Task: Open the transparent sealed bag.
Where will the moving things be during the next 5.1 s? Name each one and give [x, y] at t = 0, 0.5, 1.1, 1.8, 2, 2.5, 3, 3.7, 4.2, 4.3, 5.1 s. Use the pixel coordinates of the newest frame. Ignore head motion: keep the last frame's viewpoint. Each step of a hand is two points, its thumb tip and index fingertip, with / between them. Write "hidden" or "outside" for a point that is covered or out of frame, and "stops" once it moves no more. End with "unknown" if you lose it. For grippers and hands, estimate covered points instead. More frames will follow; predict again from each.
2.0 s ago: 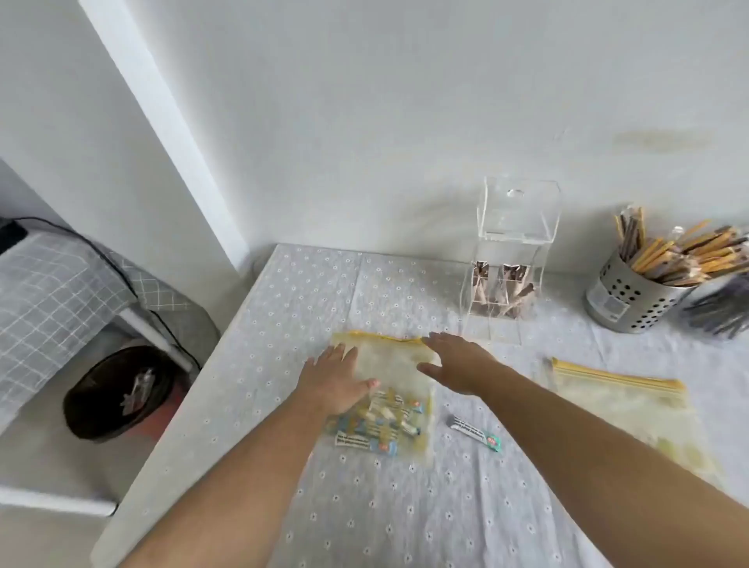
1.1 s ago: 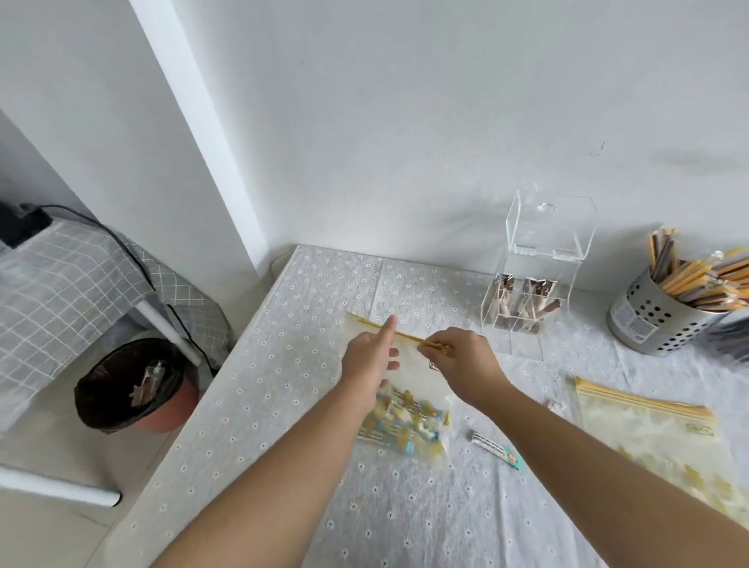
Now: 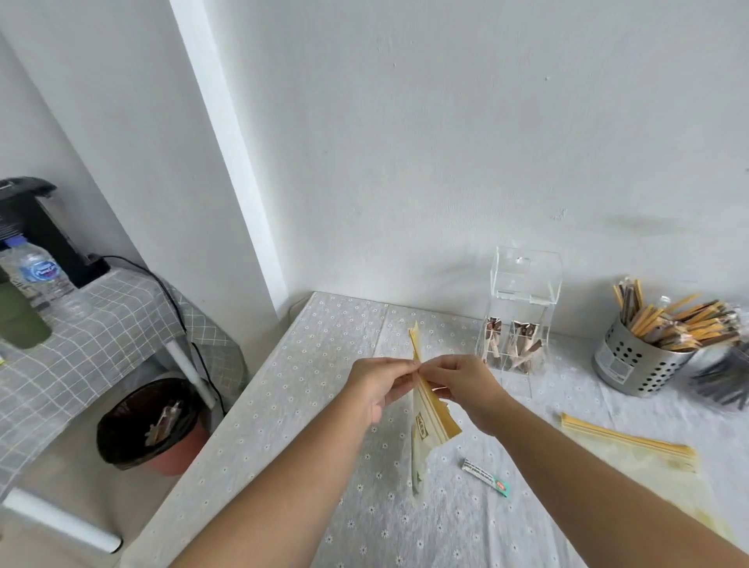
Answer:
yellow-zip plastic bag (blue sachet bag): [427, 422] [425, 422] [428, 414] [439, 405] [439, 409] [437, 410] [438, 410] [434, 411] stops
left hand: [423, 367]/[420, 365] [422, 376]/[422, 377] [419, 352]/[430, 370] [415, 357]/[421, 372] [417, 356]/[421, 373] stops
right hand: [420, 373]/[416, 378] [422, 373]/[430, 392] [423, 365]/[427, 381] [431, 358]/[432, 369] [426, 360]/[434, 372] [427, 369]/[430, 376] [438, 368]/[437, 375] [424, 367]/[430, 373] [428, 367]/[440, 375] [425, 365]/[435, 377] [428, 367]/[428, 371]

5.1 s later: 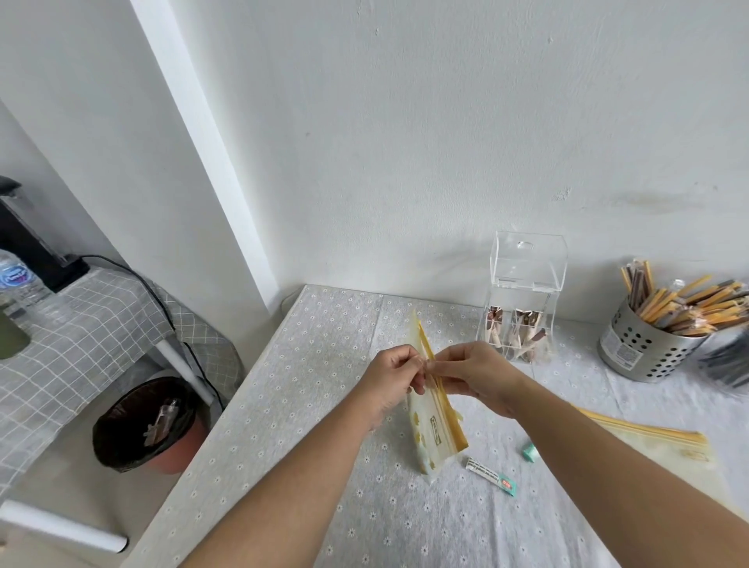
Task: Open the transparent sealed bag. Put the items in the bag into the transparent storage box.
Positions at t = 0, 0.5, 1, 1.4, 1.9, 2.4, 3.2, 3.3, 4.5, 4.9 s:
yellow-zip plastic bag (blue sachet bag): [433, 413] [433, 415] [440, 417] [436, 405] [417, 377] [423, 375] [411, 402] [414, 397] [399, 408] [400, 406]
left hand: [420, 358]/[425, 374] [419, 356]/[424, 374] [417, 362]/[422, 380] [418, 362]/[418, 380] [374, 349]/[364, 353] [384, 354]/[382, 365] [386, 383]/[395, 375] [375, 370]/[387, 366] stops
right hand: [426, 368]/[427, 373] [428, 370]/[430, 375] [436, 374]/[432, 377] [436, 366]/[445, 366] [469, 357]/[479, 356] [474, 361]/[469, 365] [457, 402]/[452, 395] [468, 404]/[464, 393] [391, 412]/[391, 400] [390, 413]/[391, 407]

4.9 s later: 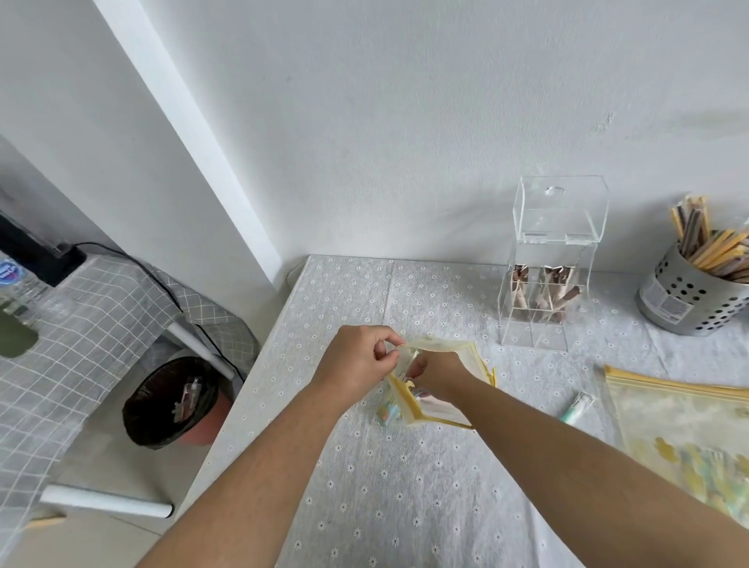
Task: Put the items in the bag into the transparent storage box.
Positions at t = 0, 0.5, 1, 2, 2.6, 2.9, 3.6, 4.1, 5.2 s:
yellow-zip plastic bag (blue sachet bag): [421, 386] [440, 373] [460, 362] [445, 388] [431, 398] [429, 397] [453, 371] [462, 368] [447, 388]
bunch of blue-and-white sachets: [414, 384] [472, 349] [539, 280] [516, 325] stops
bunch of blue-and-white sachets: hidden hidden hidden hidden hidden [423, 387] [520, 317] [546, 295] [537, 315]
left hand: [394, 351]/[404, 344] [429, 320]/[432, 320] [435, 314]/[439, 316] [417, 344]/[422, 338] [411, 354]/[416, 345] [411, 349]/[415, 342] [436, 318]/[440, 314] [443, 317]/[448, 315] [435, 337]/[438, 330]
right hand: [411, 389]/[412, 384] [494, 336]/[487, 330] [550, 260]/[545, 258] [435, 388]/[434, 371] [415, 389]/[416, 391] [422, 388]/[422, 387] [530, 298]/[541, 304] [541, 270]/[539, 275] [450, 394]/[438, 385]

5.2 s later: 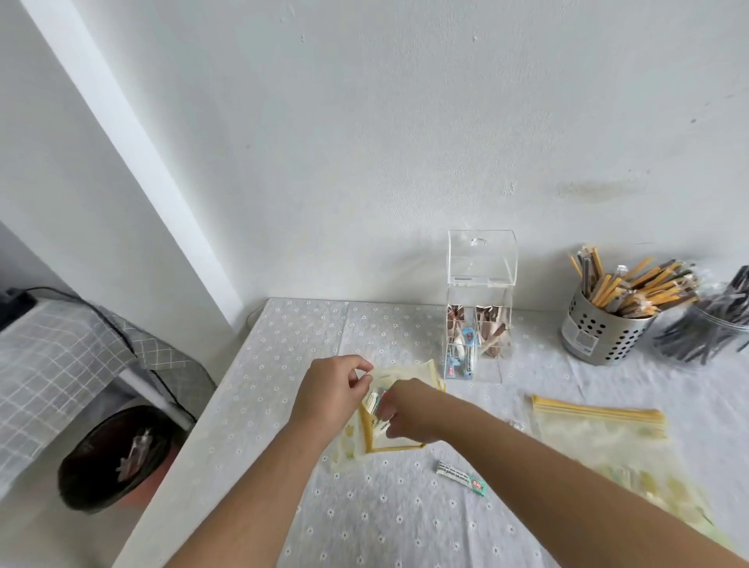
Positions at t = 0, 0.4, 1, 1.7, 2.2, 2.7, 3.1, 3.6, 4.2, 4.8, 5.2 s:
yellow-zip plastic bag (blue sachet bag): [380, 419] [370, 432] [369, 430] [375, 427] [377, 433] [377, 429] [378, 430] [393, 405] [394, 403] [388, 412] [378, 435]
bunch of blue-and-white sachets: hidden hidden hidden hidden hidden [371, 419] [373, 420] [458, 329] [465, 344] stops
left hand: [369, 372]/[373, 365] [359, 387]/[362, 381] [357, 386]/[361, 379] [358, 384]/[364, 376] [357, 392]/[363, 385] [359, 390]/[364, 382] [359, 386]/[364, 378] [375, 361]/[380, 357] [375, 364]/[379, 357] [371, 364]/[374, 357] [366, 389]/[370, 381]
right hand: [385, 425]/[377, 418] [387, 436]/[360, 403] [382, 418]/[369, 413] [369, 415]/[362, 418] [386, 438]/[382, 434] [370, 434]/[371, 423] [368, 421]/[374, 422] [463, 317]/[466, 320] [461, 324]/[459, 319] [417, 386]/[409, 383] [389, 422]/[366, 416]

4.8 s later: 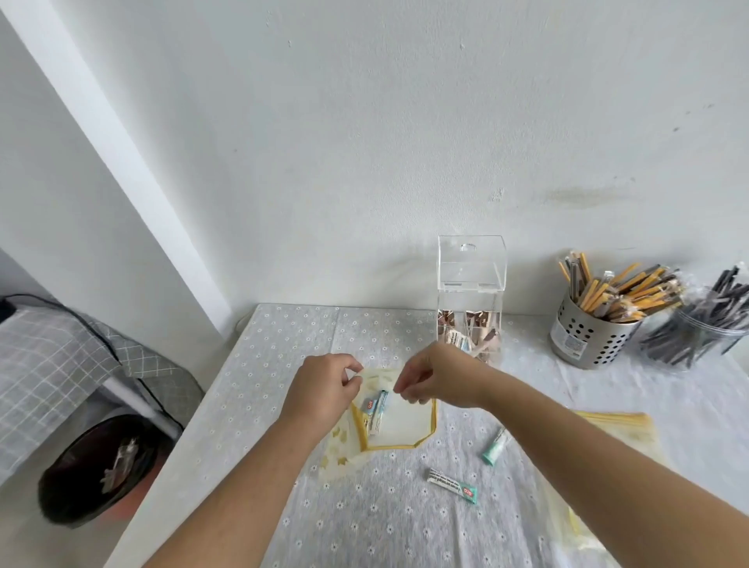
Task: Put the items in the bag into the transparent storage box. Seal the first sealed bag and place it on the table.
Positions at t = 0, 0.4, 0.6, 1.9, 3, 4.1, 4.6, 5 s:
yellow-zip plastic bag (blue sachet bag): [377, 422] [367, 445] [365, 447] [374, 412] [382, 411] [361, 411] [316, 388] [316, 404]
bunch of blue-and-white sachets: [374, 410] [374, 410] [341, 431] [462, 312] [451, 351] stops
left hand: [360, 372]/[364, 365] [355, 398]/[359, 390] [349, 400]/[355, 392] [357, 374]/[362, 370] [367, 374]/[373, 366] [353, 366]/[353, 356] [276, 389]/[278, 391] [272, 397]/[262, 389]
right hand: [407, 394]/[398, 391] [379, 430]/[356, 424] [361, 448]/[367, 445] [461, 298]/[466, 302] [455, 340]/[444, 335] [394, 378]/[387, 375] [360, 316]/[364, 338] [345, 380]/[354, 378]

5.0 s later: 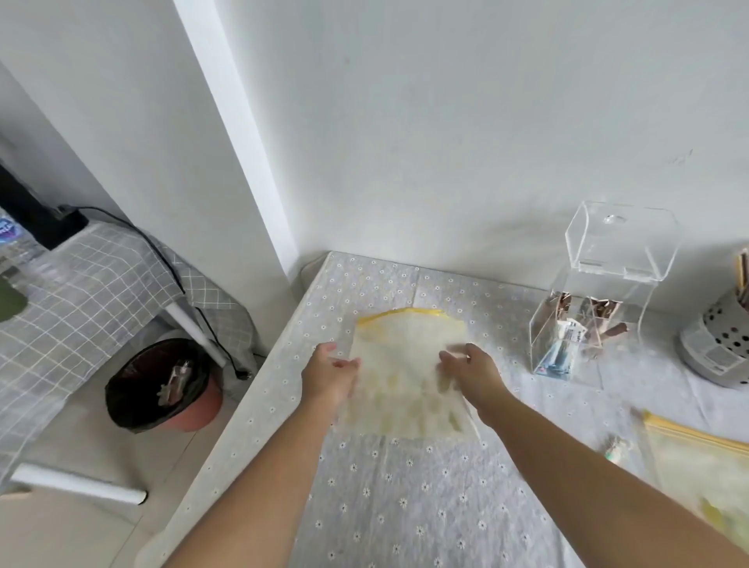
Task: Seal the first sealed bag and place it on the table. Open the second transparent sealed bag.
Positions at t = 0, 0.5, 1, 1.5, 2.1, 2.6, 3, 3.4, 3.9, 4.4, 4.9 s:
yellow-zip plastic bag (blue sachet bag): [404, 375] [395, 381] [388, 385] stops
yellow-zip plastic bag (green sachet bag): [705, 480] [705, 480] [705, 480] [705, 480] [747, 546] outside [613, 404] [578, 411] [596, 422] [588, 403] [595, 412]
left hand: [359, 359]/[344, 348] [383, 394]/[375, 359] [386, 396]/[379, 358] [611, 452]/[605, 405] [695, 453]/[691, 436] [747, 407]/outside [621, 363]/[632, 365] [597, 373]/[592, 368] [603, 382]/[615, 386] [603, 362]/[616, 374] [593, 355]/[622, 383]
right hand: [439, 354]/[445, 353] [402, 392]/[421, 356] [432, 403]/[437, 371] [706, 463]/[689, 447] [738, 466]/[728, 450] outside [642, 383]/[622, 389] [590, 395]/[580, 391] [609, 393]/[602, 401] [610, 370]/[640, 404] [603, 368]/[616, 408]

